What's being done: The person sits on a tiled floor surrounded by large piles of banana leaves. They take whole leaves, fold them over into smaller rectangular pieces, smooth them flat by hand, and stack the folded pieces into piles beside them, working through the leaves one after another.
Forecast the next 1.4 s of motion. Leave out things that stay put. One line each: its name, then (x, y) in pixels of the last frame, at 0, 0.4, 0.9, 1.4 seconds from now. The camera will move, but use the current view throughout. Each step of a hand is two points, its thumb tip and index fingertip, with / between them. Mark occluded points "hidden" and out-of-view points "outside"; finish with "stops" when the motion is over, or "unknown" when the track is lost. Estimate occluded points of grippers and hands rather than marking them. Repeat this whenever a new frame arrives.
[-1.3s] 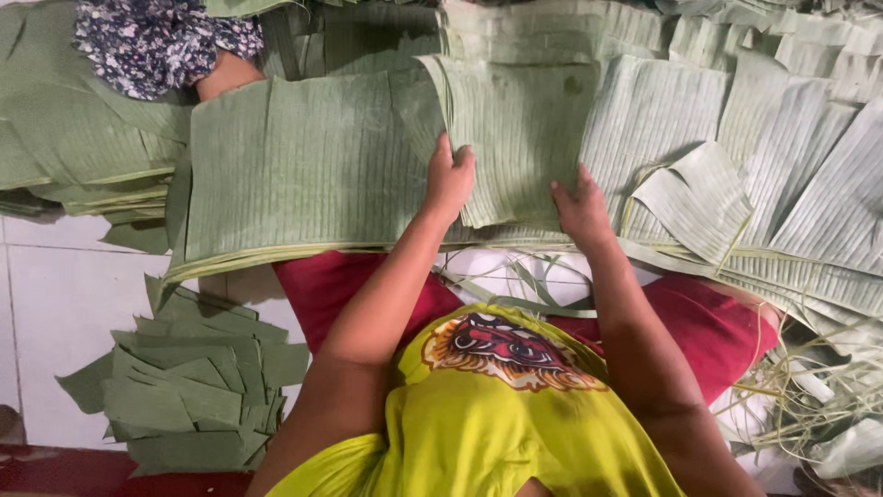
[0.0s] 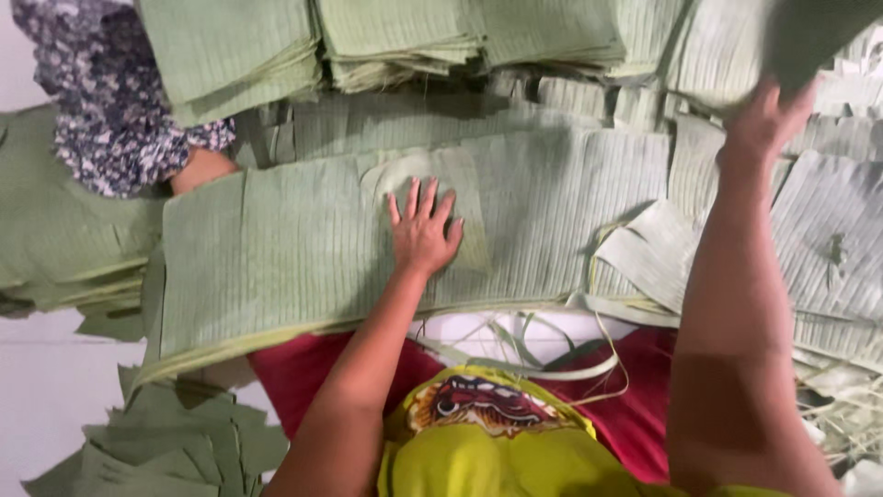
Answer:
bunch of cut green banana leaf sheets: (817, 33) (677, 23) (667, 47) (667, 47)
left hand: (459, 221)/(451, 194) (453, 232)/(445, 204) (454, 228)/(447, 201) (461, 210)/(452, 173)
right hand: (782, 69)/(805, 45) (716, 29)/(722, 26) (630, 112)/(663, 76) (514, 218)/(531, 181)

